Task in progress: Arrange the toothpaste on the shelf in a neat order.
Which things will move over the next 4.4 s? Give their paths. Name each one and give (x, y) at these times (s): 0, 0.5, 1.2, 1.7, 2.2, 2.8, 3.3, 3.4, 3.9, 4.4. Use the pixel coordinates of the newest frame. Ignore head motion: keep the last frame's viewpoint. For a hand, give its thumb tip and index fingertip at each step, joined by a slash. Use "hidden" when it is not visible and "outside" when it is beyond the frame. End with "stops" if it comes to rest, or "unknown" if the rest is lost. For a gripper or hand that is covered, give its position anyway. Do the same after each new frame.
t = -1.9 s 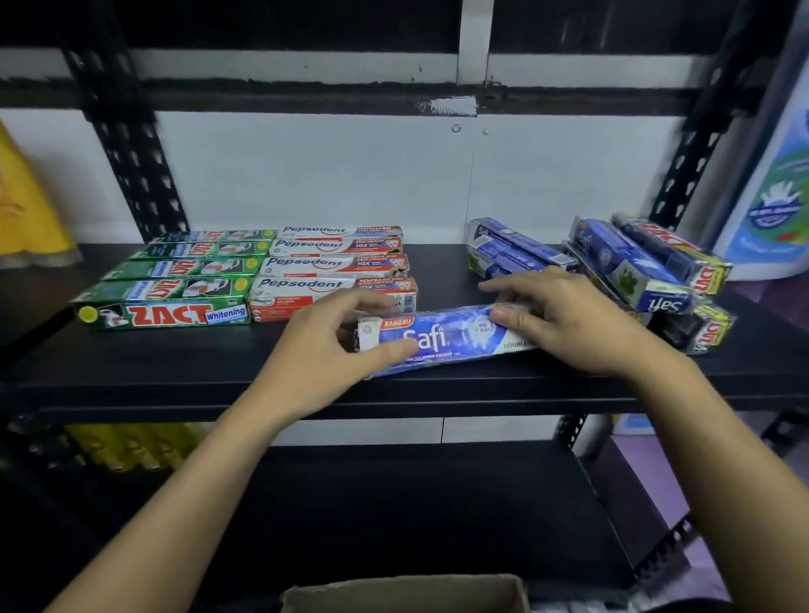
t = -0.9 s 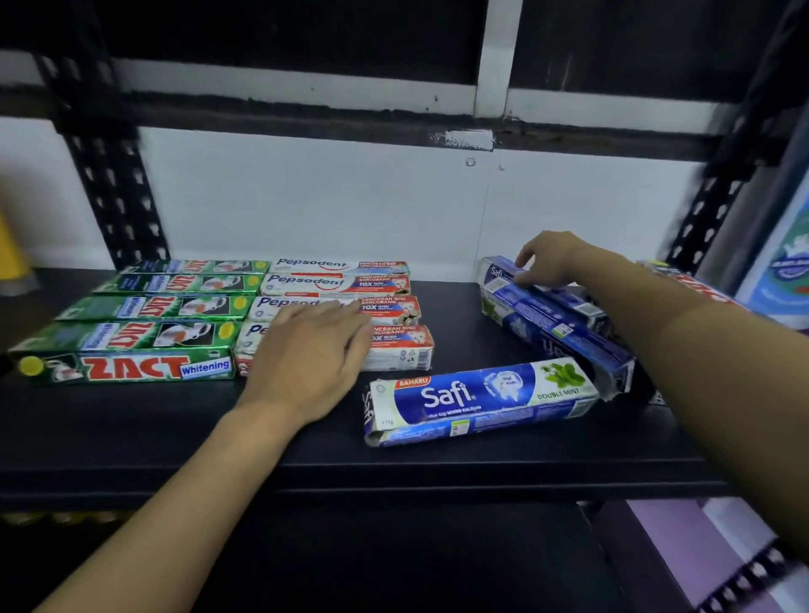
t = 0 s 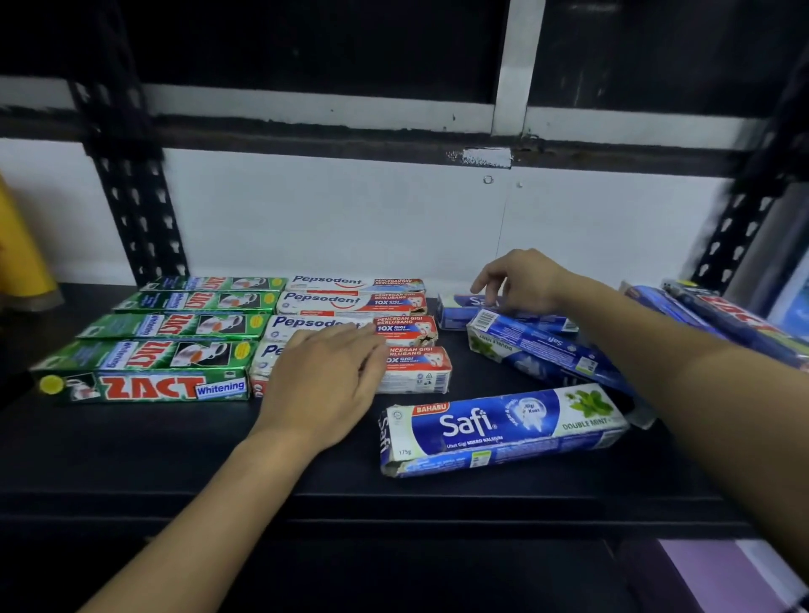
blue Safi toothpaste box: (508, 312) (502, 305) (483, 295) (482, 296) (490, 290) stops
blue Safi toothpaste box: (556, 358) (556, 358) (556, 358) (556, 358) (556, 358) (569, 364) (559, 358) (556, 356) (553, 293) (547, 346)
right hand: (506, 310)/(479, 295) (498, 310)/(487, 289) (479, 293)/(467, 276) (478, 294)/(466, 277) (496, 308)/(493, 293) (547, 345)/(525, 322) (512, 349)/(510, 310) (498, 347)/(495, 303) (529, 253)/(543, 177) (556, 306)/(574, 291)

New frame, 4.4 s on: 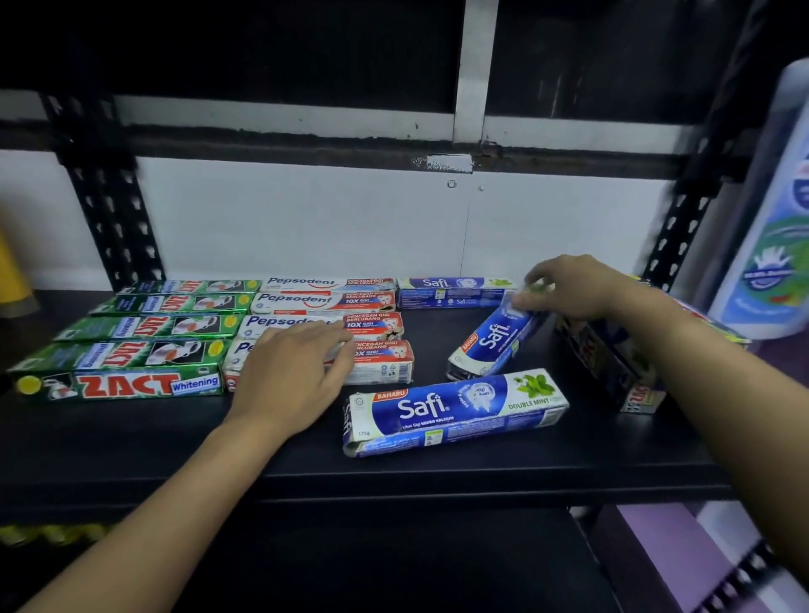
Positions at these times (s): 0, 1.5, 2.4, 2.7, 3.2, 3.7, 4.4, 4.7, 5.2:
blue Safi toothpaste box: (454, 412) (454, 412) (454, 412) (454, 412) (454, 412) (454, 412) (465, 407) (504, 383) (485, 343)
blue Safi toothpaste box: (501, 336) (469, 311) (467, 308) (466, 307) stops
left hand: (351, 344)/(352, 344) (355, 344)/(353, 336) (355, 343)/(353, 337) (354, 346)/(354, 337) (355, 346)/(353, 337) (354, 344)/(352, 337) (347, 345)/(343, 353) (342, 345)/(335, 357) (348, 345)/(347, 350)
right hand: (510, 300)/(529, 286) (477, 324)/(485, 300) (472, 319)/(515, 296) (474, 319)/(527, 273) (481, 318)/(524, 274) (480, 322)/(526, 271) (473, 435)/(469, 392) (519, 403)/(515, 366) (490, 355)/(484, 323)

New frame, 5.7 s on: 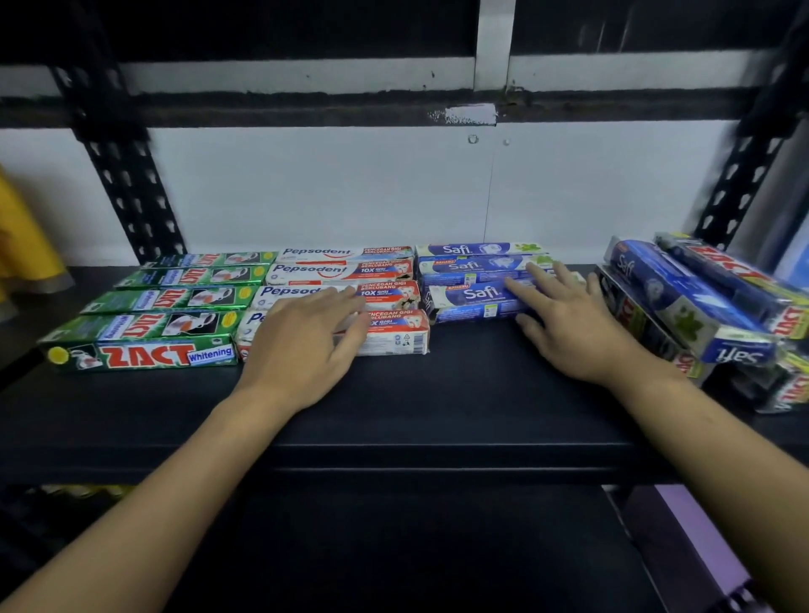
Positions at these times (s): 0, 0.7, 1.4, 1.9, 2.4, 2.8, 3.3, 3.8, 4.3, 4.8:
blue Safi toothpaste box: (683, 300) (683, 300) (683, 300) (683, 300) (701, 291) (741, 337) (621, 398) (592, 404) (573, 397) (570, 395)
left hand: (364, 316)/(366, 303) (371, 321)/(369, 302) (378, 325)/(369, 302) (477, 355)/(479, 316) (577, 397)/(549, 353) (584, 394)/(554, 288) (550, 405)/(540, 341) (512, 389)/(503, 353) (517, 406)/(502, 354) (514, 403)/(501, 351)
right hand: (519, 312)/(510, 275) (514, 300)/(504, 273) (514, 303)/(507, 270) (666, 303)/(659, 273) (700, 353)/(718, 307) outside (725, 395)/(720, 387) (704, 481)/(687, 371) (682, 432)/(679, 373) (681, 432)/(681, 374)

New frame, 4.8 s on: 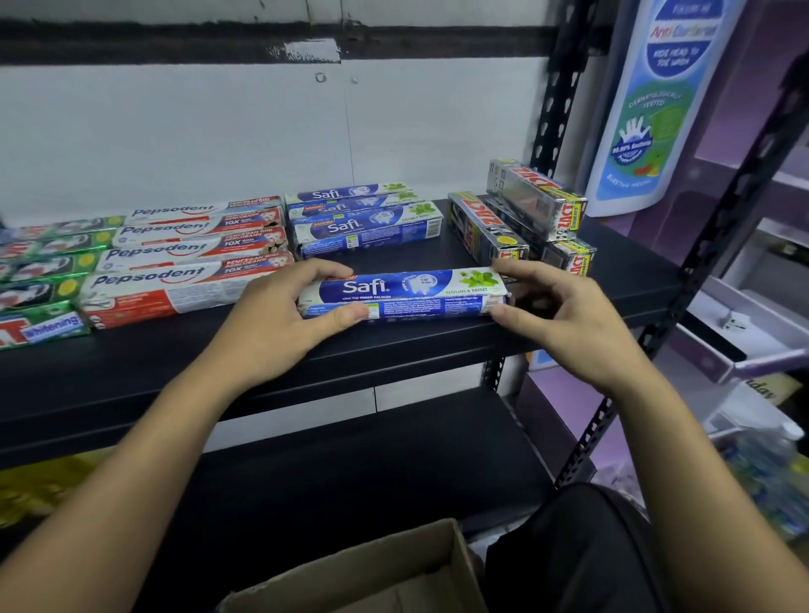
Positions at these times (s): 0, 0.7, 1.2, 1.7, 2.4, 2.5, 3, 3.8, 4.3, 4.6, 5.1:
blue Safi toothpaste box: (404, 294) (377, 267) (366, 249) (369, 244) (373, 244) (374, 244) (384, 246) stops
black Zact Smokers toothpaste box: (487, 230) (487, 230) (487, 230) (487, 230) (487, 230) (487, 230) (487, 230) (493, 228) (490, 229) (487, 235) (460, 259)
black Zact Smokers toothpaste box: (537, 198) (537, 198) (537, 198) (537, 198) (537, 198) (537, 198) (538, 186) (614, 237) (610, 242) (605, 232) (620, 251)
black Zact Smokers toothpaste box: (551, 246) (551, 246) (551, 246) (551, 246) (551, 246) (551, 246) (551, 246) (551, 246) (551, 246) (551, 246) (548, 228)
left hand: (362, 309)/(353, 272) (257, 265)/(245, 246) (261, 274)/(251, 246) (322, 258)/(315, 245) (333, 252)/(329, 241) (332, 252)/(329, 243) (462, 245)/(456, 199) (527, 265)/(512, 208) (525, 265)/(508, 231) (505, 278)/(499, 246) (423, 309)/(459, 238)
right hand: (492, 310)/(492, 267) (410, 265)/(390, 241) (391, 253)/(376, 230) (398, 252)/(398, 220) (394, 257)/(400, 225) (394, 255)/(401, 224) (540, 188)/(558, 156) (628, 259)/(636, 231) (627, 274)/(628, 240) (609, 258)/(610, 228) (585, 281)/(574, 244)

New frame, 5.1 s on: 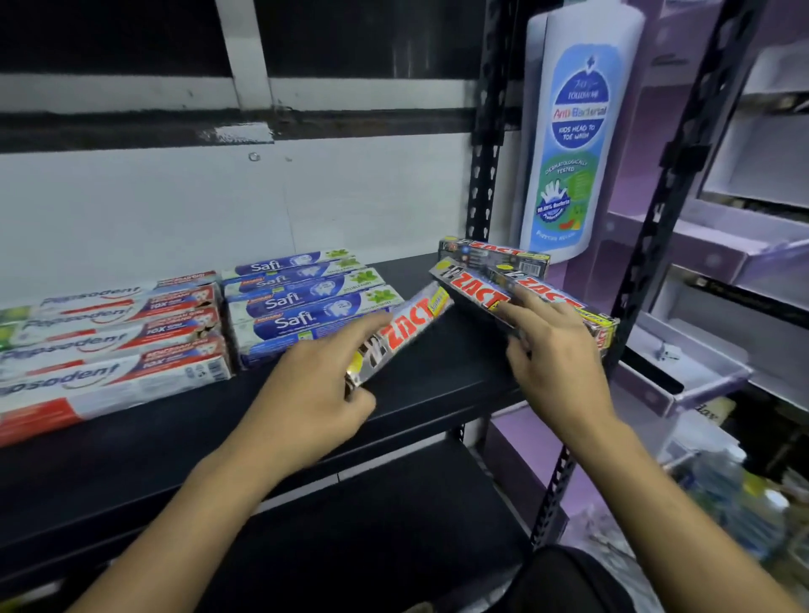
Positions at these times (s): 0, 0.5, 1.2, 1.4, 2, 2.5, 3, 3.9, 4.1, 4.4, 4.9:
black Zact Smokers toothpaste box: (399, 332) (401, 350) (390, 360) stops
black Zact Smokers toothpaste box: (483, 293) (476, 313) (480, 313) (480, 313) (480, 313) (480, 313) (480, 313) (480, 313) (480, 313) (480, 313) (471, 303)
black Zact Smokers toothpaste box: (493, 257) (493, 257) (481, 254) (490, 258) (454, 259) (451, 260) (410, 254) (403, 253) (403, 252) (402, 241) (402, 241)
left hand: (363, 391)/(394, 315) (382, 392)/(391, 337) (385, 279)/(374, 264) (389, 286)/(377, 265) stops
right hand: (524, 342)/(508, 308) (507, 358)/(499, 330) (484, 241)/(480, 228) (482, 242)/(492, 245) (462, 263)/(448, 240) (478, 265)/(464, 241) (442, 240)/(420, 229) (431, 241)/(413, 230) (432, 244)/(413, 230) (434, 242)/(424, 222) (470, 337)/(470, 302)

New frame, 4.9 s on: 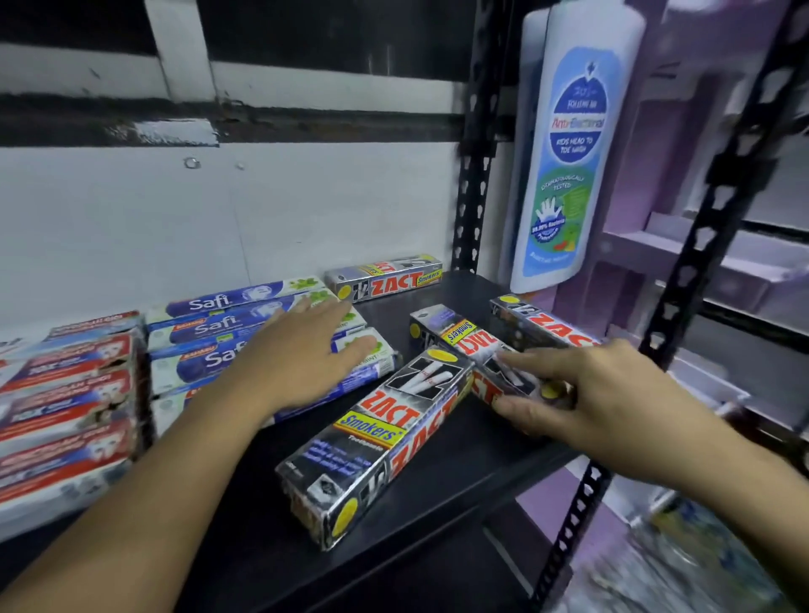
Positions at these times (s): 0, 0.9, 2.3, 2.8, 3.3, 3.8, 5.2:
black Zact Smokers toothpaste box: (546, 329) (546, 329) (546, 329) (546, 329) (546, 329) hidden (497, 330)
black Zact Smokers toothpaste box: (483, 355) (422, 276) (397, 292) (397, 291) (397, 291) (404, 291) (404, 291)
right hand: (499, 414)/(485, 356) (469, 267)/(439, 247) (383, 297)/(386, 273) (382, 295)/(388, 277) (389, 292)/(390, 277) (452, 269)/(443, 242) (531, 337)/(511, 315)

